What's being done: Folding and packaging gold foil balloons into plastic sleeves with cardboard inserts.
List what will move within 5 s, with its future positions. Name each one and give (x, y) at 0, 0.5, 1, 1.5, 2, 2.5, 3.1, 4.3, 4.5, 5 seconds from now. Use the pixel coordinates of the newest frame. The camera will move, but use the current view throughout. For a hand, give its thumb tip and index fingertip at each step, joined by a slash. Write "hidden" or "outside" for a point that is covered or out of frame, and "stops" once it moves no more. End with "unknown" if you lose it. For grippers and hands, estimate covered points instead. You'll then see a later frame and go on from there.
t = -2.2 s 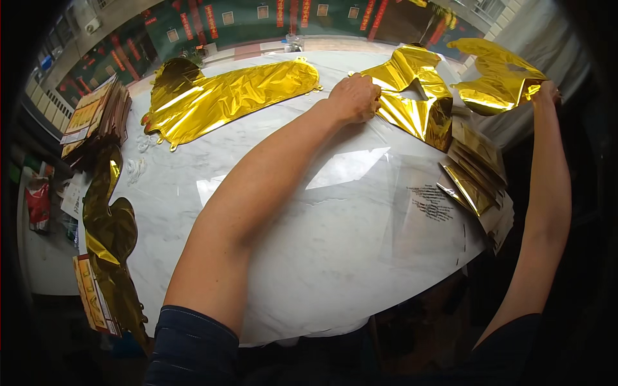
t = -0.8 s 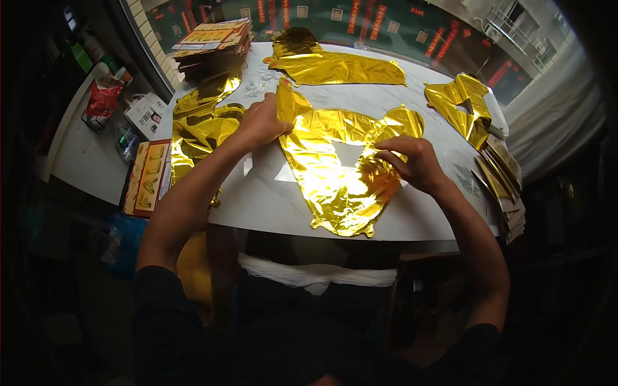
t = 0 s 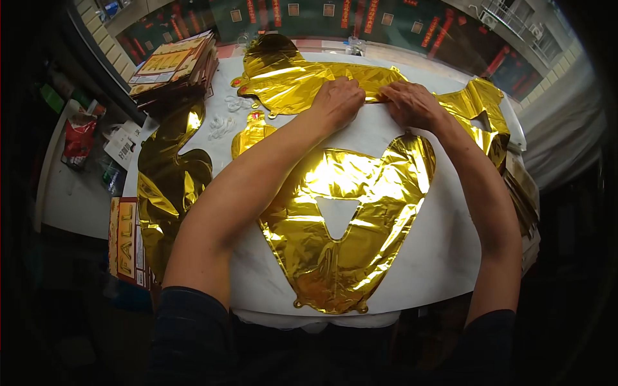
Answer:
left hand: (357, 102)/(352, 101) (370, 94)/(364, 93) (375, 90)/(370, 88) (378, 85)/(370, 86) (377, 87)/(378, 75) (390, 85)/(384, 66) (391, 79)/(383, 70) (384, 77)/(377, 76) (381, 76)/(377, 76) (375, 75)/(373, 76)
right hand: (394, 102)/(388, 97) (391, 93)/(392, 91) (396, 88)/(395, 86) (403, 87)/(410, 67) (401, 86)/(400, 81) (399, 86)/(400, 81) (399, 84)/(400, 79) (412, 95)/(407, 94) (410, 89)/(399, 85) (386, 92)/(389, 90)

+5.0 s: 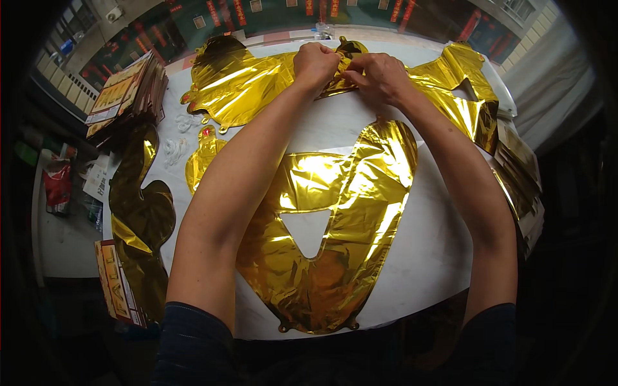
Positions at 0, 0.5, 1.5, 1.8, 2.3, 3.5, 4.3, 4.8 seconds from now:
gold foil letter L balloon: (259, 83) (188, 44) (60, 55) outside (263, 235) (329, 208) stops
left hand: (336, 57)/(334, 58) outside unknown
right hand: (349, 74)/(353, 71) (335, 80)/(344, 73) (344, 54)/(349, 45) (334, 21)/(293, 63) (336, 179)/(326, 191) (369, 104)/(367, 88) (364, 111)/(362, 97) (364, 114)/(363, 101)

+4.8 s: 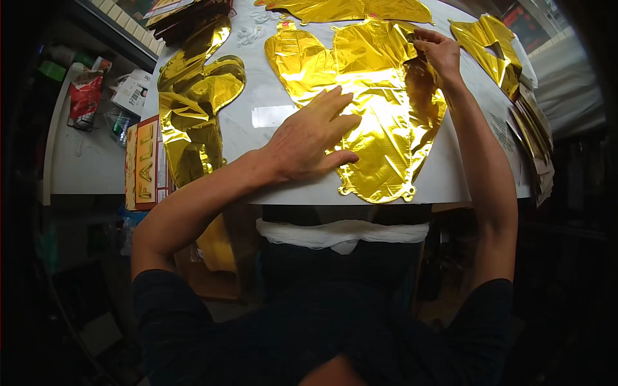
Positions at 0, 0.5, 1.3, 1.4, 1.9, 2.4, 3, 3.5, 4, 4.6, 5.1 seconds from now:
gold foil letter L balloon: (377, 106) (379, 110) (367, 86) stops
gold foil letter F balloon: (195, 101) (195, 101) (195, 101) (195, 101) (207, 102) (215, 101) (216, 98) (213, 89) (211, 86) (208, 85) (222, 60)
left hand: (352, 159)/(355, 119) (354, 156)/(358, 118) (261, 88)/(262, 69) (198, 91)/(205, 81) (178, 184)/(182, 172) (180, 167)/(183, 161) (179, 156)/(179, 153) (180, 140)/(184, 140) (185, 139)/(183, 136) (191, 140)/(182, 129) (187, 136)/(182, 116)
right hand: (414, 42)/(413, 32) (424, 33)/(429, 19) (315, 73)/(308, 53) (269, 119)/(257, 96) (215, 188)/(210, 179) (219, 150)/(223, 148) (210, 155)/(214, 146) (197, 144)/(203, 139) (196, 129)/(208, 125) (184, 132)/(208, 128) (211, 39)/(219, 44)

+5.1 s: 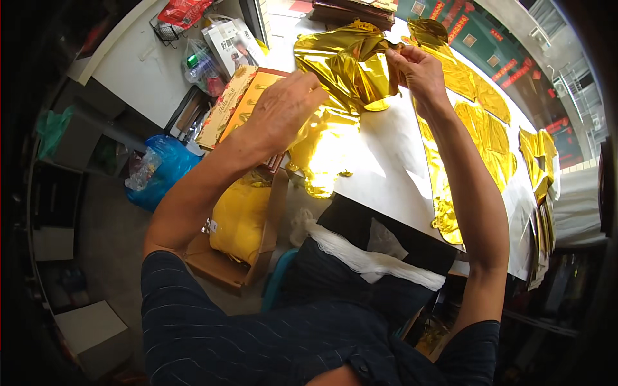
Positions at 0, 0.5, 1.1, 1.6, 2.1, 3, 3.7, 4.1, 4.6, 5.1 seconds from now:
gold foil letter F balloon: (350, 66) outside (556, 79) (556, 119) (555, 104) (476, 165) (472, 168) (467, 168) (477, 173) (466, 179)
left hand: (312, 114)/(323, 93) (340, 97)/(335, 74) (524, 46)/outside (529, 83)/(524, 72) (509, 46)/(513, 48) (450, 102)/(457, 107) (444, 92)/(455, 99) (444, 99)/(452, 99) (449, 154)/(457, 125) (445, 155)/(455, 125)
right hand: (385, 51)/(385, 59) outside unknown

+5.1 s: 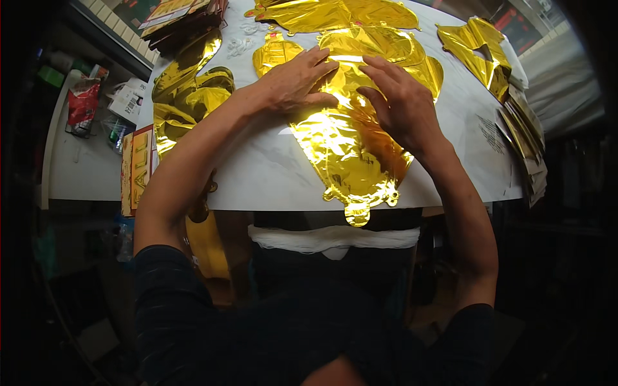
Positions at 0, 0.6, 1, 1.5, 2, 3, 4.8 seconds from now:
gold foil letter A balloon: (307, 121) (307, 121) (295, 91) (300, 89) (328, 78) (342, 77) (350, 94)
left hand: (331, 104)/(332, 65) (324, 91)/(324, 53) (266, 65)/(242, 73) (281, 66)/(274, 62) (308, 66)/(308, 56) (322, 106)/(324, 70) (323, 152)/(333, 94)
right hand: (362, 93)/(363, 74) (347, 94)/(351, 76) (347, 94)/(350, 75) (345, 94)/(349, 76) (345, 96)/(350, 82) (350, 93)/(347, 80) (355, 84)/(355, 80)

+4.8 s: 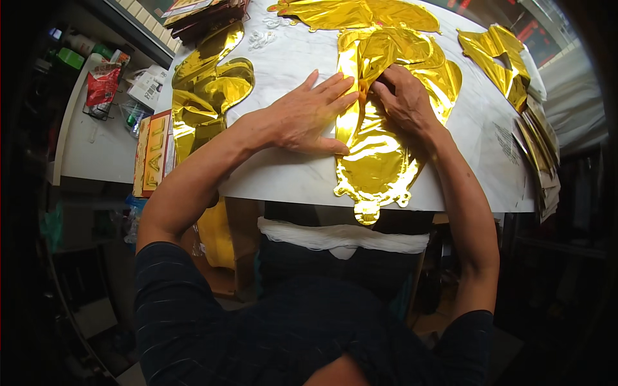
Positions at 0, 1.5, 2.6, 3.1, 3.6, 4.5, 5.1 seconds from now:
gold foil letter A balloon: (372, 92) (379, 117) (381, 117) (381, 112) (400, 109) (405, 103) (384, 100)
left hand: (341, 148)/(355, 90) (345, 147)/(359, 89) (348, 109)/(353, 63) (367, 103)/(358, 58) (371, 105)/(366, 66) unknown
right hand: (378, 82)/(378, 79) (365, 91)/(362, 75) (359, 90)/(356, 71) (371, 86)/(363, 67) (450, 77)/(455, 82) (415, 37)/(423, 41) (364, 19)/(376, 32)

